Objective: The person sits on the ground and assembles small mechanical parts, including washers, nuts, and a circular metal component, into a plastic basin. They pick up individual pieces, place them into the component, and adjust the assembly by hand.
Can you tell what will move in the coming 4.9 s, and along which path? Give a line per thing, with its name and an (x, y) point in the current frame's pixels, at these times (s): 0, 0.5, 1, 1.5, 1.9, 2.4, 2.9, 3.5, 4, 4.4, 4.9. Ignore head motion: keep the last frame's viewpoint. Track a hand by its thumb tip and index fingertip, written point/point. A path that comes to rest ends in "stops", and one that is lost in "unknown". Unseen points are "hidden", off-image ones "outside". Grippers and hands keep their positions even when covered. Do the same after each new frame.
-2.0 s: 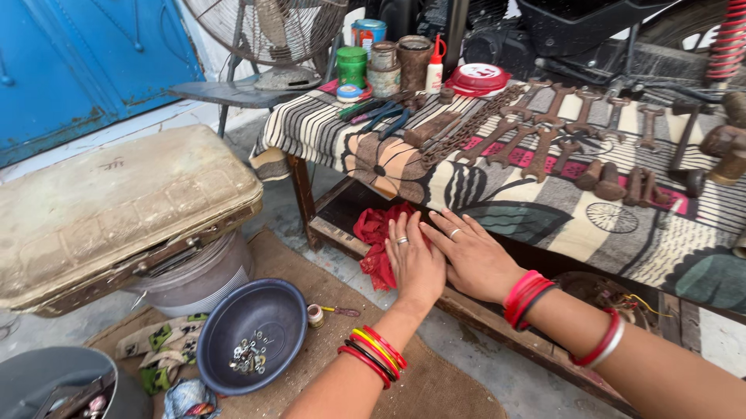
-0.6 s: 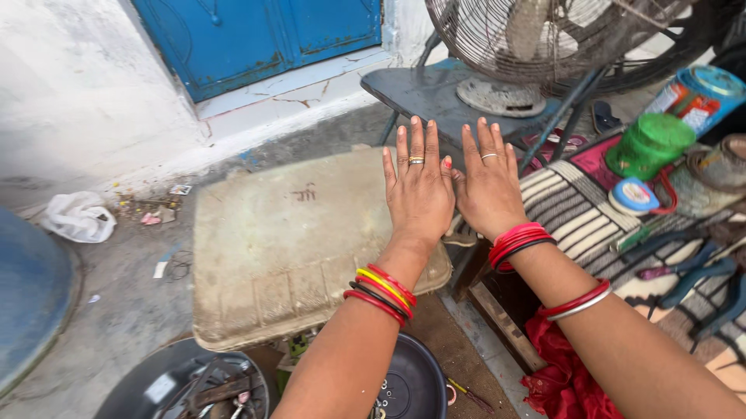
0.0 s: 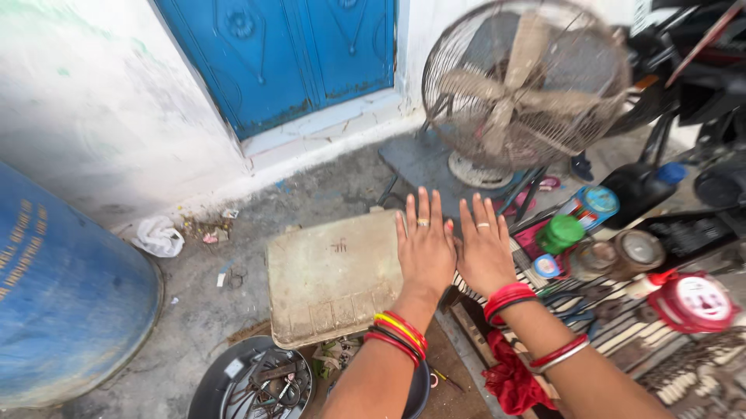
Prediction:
left hand: (449, 223)/(433, 192) (595, 154)/(572, 81) outside outside outside unknown
right hand: (453, 239)/(466, 202) (608, 199)/(660, 115) outside outside outside outside unknown

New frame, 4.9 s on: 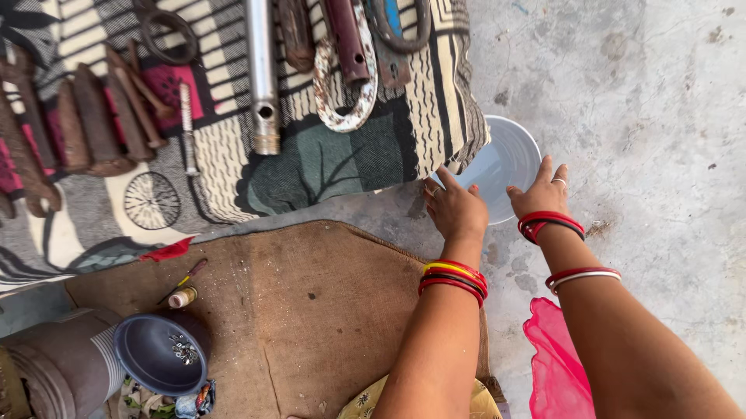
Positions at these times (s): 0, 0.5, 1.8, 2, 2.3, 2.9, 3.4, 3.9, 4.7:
white plastic bucket: (492, 169) (458, 194) (183, 315) stops
dark blue plastic basin: (162, 354) (162, 354) (162, 354) (162, 354) (162, 354) (162, 354) (162, 354) (162, 354) (116, 378)
left hand: (472, 184)/(432, 164) (423, 209)/(404, 177) (166, 344)/(128, 344) (176, 316)/(143, 313) (192, 307)/(154, 296) (167, 307)/(125, 297) (147, 311)/(109, 303) (71, 393)/(52, 407) (128, 412)/(126, 406)
right hand: (508, 190)/(553, 154) (505, 210)/(524, 185) (232, 286)/(221, 252) (208, 299)/(195, 260) (193, 299)/(173, 265) (192, 294)/(162, 265) (170, 301)/(133, 284) (106, 364)/(74, 342) (114, 335)/(112, 314)

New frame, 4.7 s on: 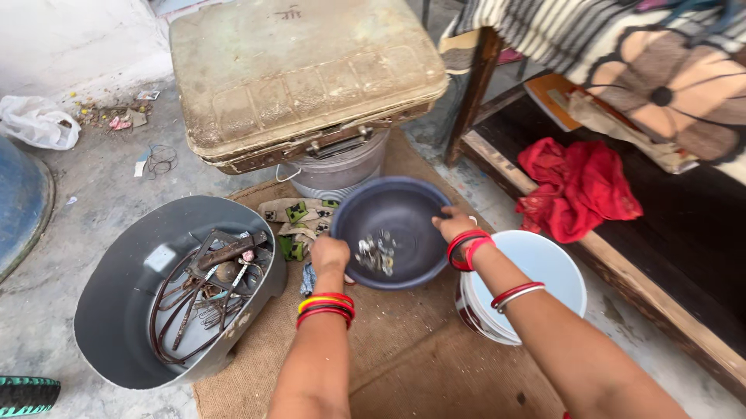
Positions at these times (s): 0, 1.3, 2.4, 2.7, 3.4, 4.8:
dark blue plastic basin: (394, 232) (551, 240) (522, 276) stops
left hand: (335, 243)/(333, 236) (491, 237)/(471, 214) (546, 278)/(539, 242) (465, 237)/(464, 213) (439, 249)/(435, 224) (475, 195)/(477, 194)
right hand: (436, 218)/(446, 209) (592, 237)/(628, 209) (570, 265)/(590, 227) (497, 261)/(505, 225) (450, 224)/(444, 202) (524, 295)/(521, 265)

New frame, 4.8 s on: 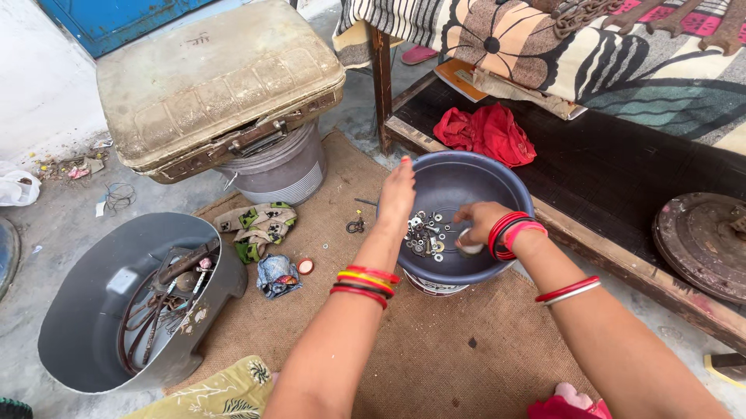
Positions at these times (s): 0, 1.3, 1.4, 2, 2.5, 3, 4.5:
dark blue plastic basin: (459, 216) (459, 216) (459, 216) (438, 221) stops
small cream-colored jar: (469, 241) (416, 224) stops
left hand: (404, 160)/(410, 164) (398, 183)/(403, 180) (400, 190)/(392, 174) (370, 204)/(373, 176) (388, 183)/(406, 179) (376, 182)/(395, 178) (374, 184)/(392, 180)
right hand: (461, 242)/(457, 219) (435, 209)/(438, 210) (432, 211)/(434, 211) (430, 204)/(430, 201) (412, 180)/(410, 174) (416, 214)/(422, 215) (414, 219)/(413, 219)

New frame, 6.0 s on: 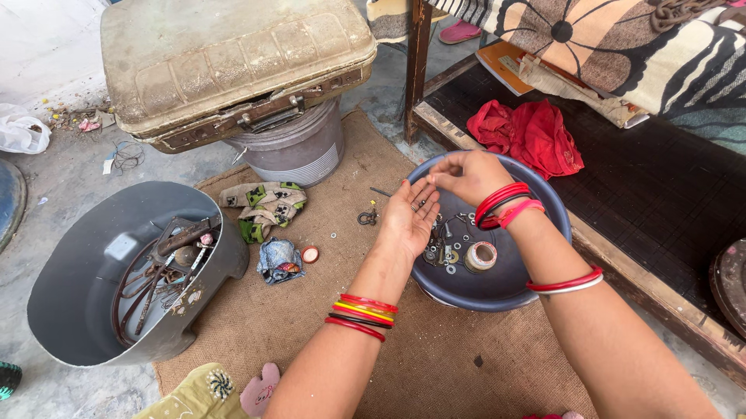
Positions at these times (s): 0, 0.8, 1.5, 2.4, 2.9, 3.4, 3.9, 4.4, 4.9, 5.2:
right hand: (435, 179)/(437, 174) (439, 223)/(445, 224) (434, 185)/(435, 178) (504, 180)/(513, 155) (449, 217)/(452, 215) (440, 224)/(442, 221) (443, 228)/(444, 224) (439, 225)/(442, 221) (448, 224)/(452, 222) (442, 223)/(451, 220)

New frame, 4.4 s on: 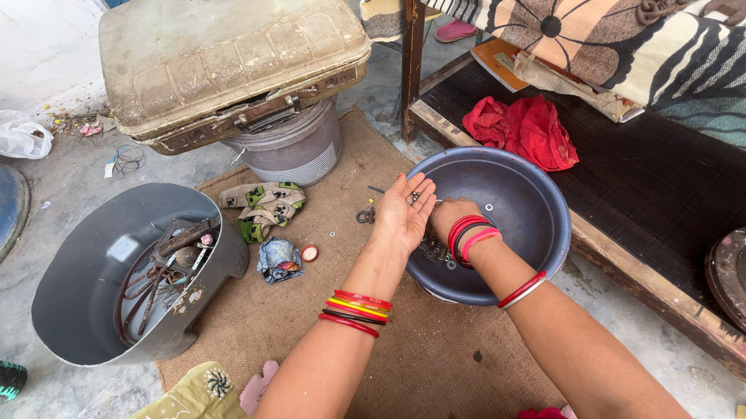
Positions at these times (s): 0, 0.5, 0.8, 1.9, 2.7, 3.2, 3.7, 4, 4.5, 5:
dark blue plastic basin: (484, 226) (484, 226) (484, 226) (484, 226) (451, 214) (472, 213) stops
small cream-colored jar: (462, 245) (462, 245) (462, 245) (462, 245) (462, 245) (456, 230) (475, 223) (508, 218) stops
bunch of small metal nuts: (413, 197) (414, 200) (414, 200) (416, 203) (414, 203) (413, 203) (415, 207) (423, 210) hidden hidden
left hand: (400, 176)/(423, 175) (401, 179)/(424, 178) (401, 179)/(423, 179) (404, 182)/(423, 180) (386, 174)/(397, 173) (395, 177)/(411, 178) (400, 184)/(422, 185) (422, 198)/(427, 187) (474, 188)/(478, 187) (514, 104)/(512, 91)
right hand: (435, 220)/(438, 216) (444, 219)/(448, 217) (438, 218)/(447, 215) (441, 190)/(441, 187) (461, 196)/(465, 196) (464, 238)/(453, 219) (481, 235)/(467, 198) (472, 210)/(461, 194) (491, 180)/(478, 174) (523, 105)/(508, 108)

